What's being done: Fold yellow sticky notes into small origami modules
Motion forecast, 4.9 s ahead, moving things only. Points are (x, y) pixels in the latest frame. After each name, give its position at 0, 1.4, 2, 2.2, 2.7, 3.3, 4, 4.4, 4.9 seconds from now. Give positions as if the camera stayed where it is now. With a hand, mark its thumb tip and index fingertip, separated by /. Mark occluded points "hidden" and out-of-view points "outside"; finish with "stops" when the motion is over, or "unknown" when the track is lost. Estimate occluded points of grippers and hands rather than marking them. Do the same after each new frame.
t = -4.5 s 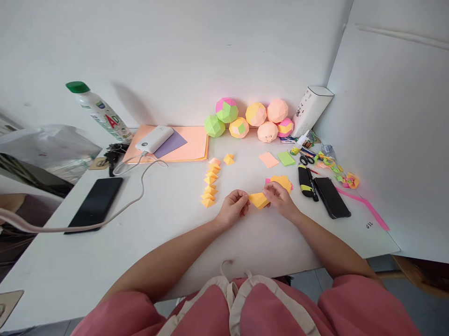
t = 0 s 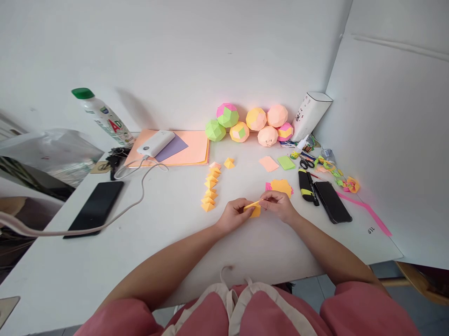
right hand: (260, 203)/(262, 204) (258, 205)/(255, 207) (259, 206)/(255, 207) (259, 206)/(255, 207) (259, 205)/(255, 207) (257, 208)/(254, 210) (256, 208)/(254, 210) (256, 209)/(255, 211) (260, 212)/(260, 214)

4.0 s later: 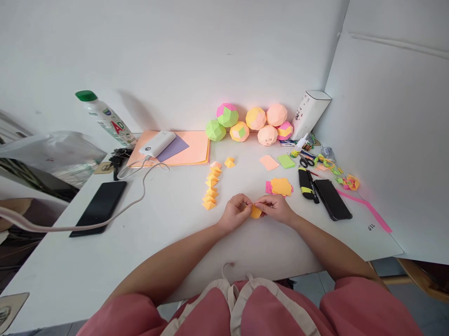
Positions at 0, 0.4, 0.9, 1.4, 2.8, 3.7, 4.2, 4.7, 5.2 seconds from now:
yellow sticky note: (256, 212) (256, 210) (257, 213) (256, 207) (256, 206) (255, 213) (257, 220) (253, 224) (262, 220)
left hand: (251, 206)/(250, 208) (252, 208)/(251, 209) (252, 210)/(252, 212) (250, 208)/(251, 211) (249, 207)/(249, 208) (254, 216)/(248, 218) (256, 224)/(250, 229) (258, 225)/(254, 228) (259, 221)/(260, 224)
right hand: (257, 206)/(255, 208) (257, 207)/(255, 209) (261, 210)/(260, 212) (265, 203)/(264, 206) (265, 201)/(265, 203) (257, 210)/(257, 211) (259, 217)/(260, 224) (262, 220)/(262, 224) (263, 222)/(265, 226)

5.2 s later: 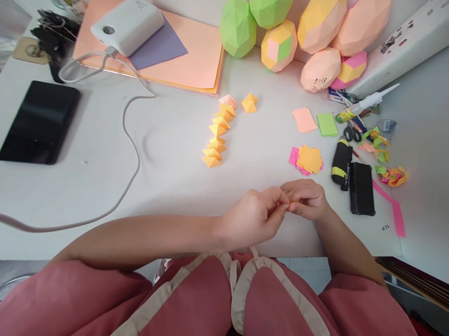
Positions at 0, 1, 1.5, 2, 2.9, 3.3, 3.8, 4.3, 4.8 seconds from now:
yellow sticky note: (288, 207) (284, 207) (284, 207) (284, 207) (272, 186) (275, 185) (271, 175) (275, 170) (276, 176)
left hand: (285, 209)/(285, 212) (266, 221)/(285, 208) (265, 220)/(282, 207) (266, 218)/(281, 207) (259, 186)/(266, 181) (272, 177)/(267, 179) (268, 167)/(264, 166) (265, 172)/(271, 168) (271, 175)/(278, 170)
right hand: (288, 209)/(288, 213) (286, 205)/(286, 210) (285, 205)/(284, 210) (286, 205)/(283, 210) (277, 181)/(274, 185) (279, 178)/(273, 180) (283, 172)/(277, 163) (287, 168)/(278, 164) (284, 171)/(281, 176)

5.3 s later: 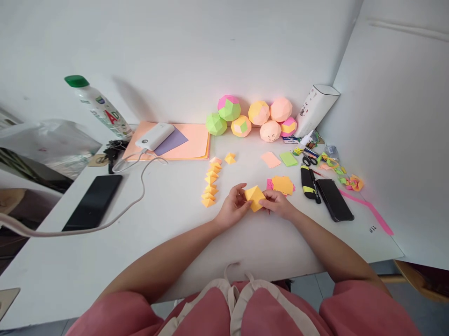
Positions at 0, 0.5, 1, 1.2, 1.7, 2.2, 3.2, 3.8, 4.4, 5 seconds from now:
yellow sticky note: (255, 198) (257, 207) (252, 203) (249, 199) (250, 200) (250, 200) (252, 203) stops
left hand: (252, 201)/(247, 185) (254, 207)/(258, 190) (254, 205)/(253, 204) (251, 198)/(246, 199) (252, 206)/(255, 195) (253, 205)/(255, 194) (254, 204)/(255, 207) (255, 205)/(251, 212) stops

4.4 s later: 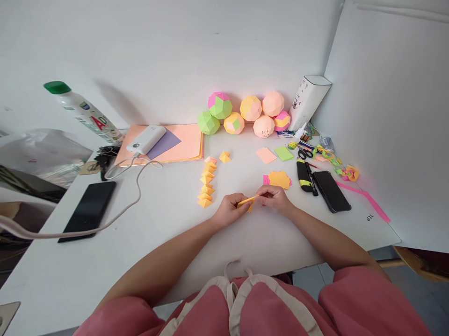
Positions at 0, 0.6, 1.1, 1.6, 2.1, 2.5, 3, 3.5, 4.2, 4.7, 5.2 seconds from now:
left hand: (252, 203)/(247, 210) (252, 202)/(248, 209) (252, 202)/(249, 207) (251, 201)/(250, 207) (250, 200)/(250, 203) (251, 199)/(249, 204) (250, 197)/(248, 203) stops

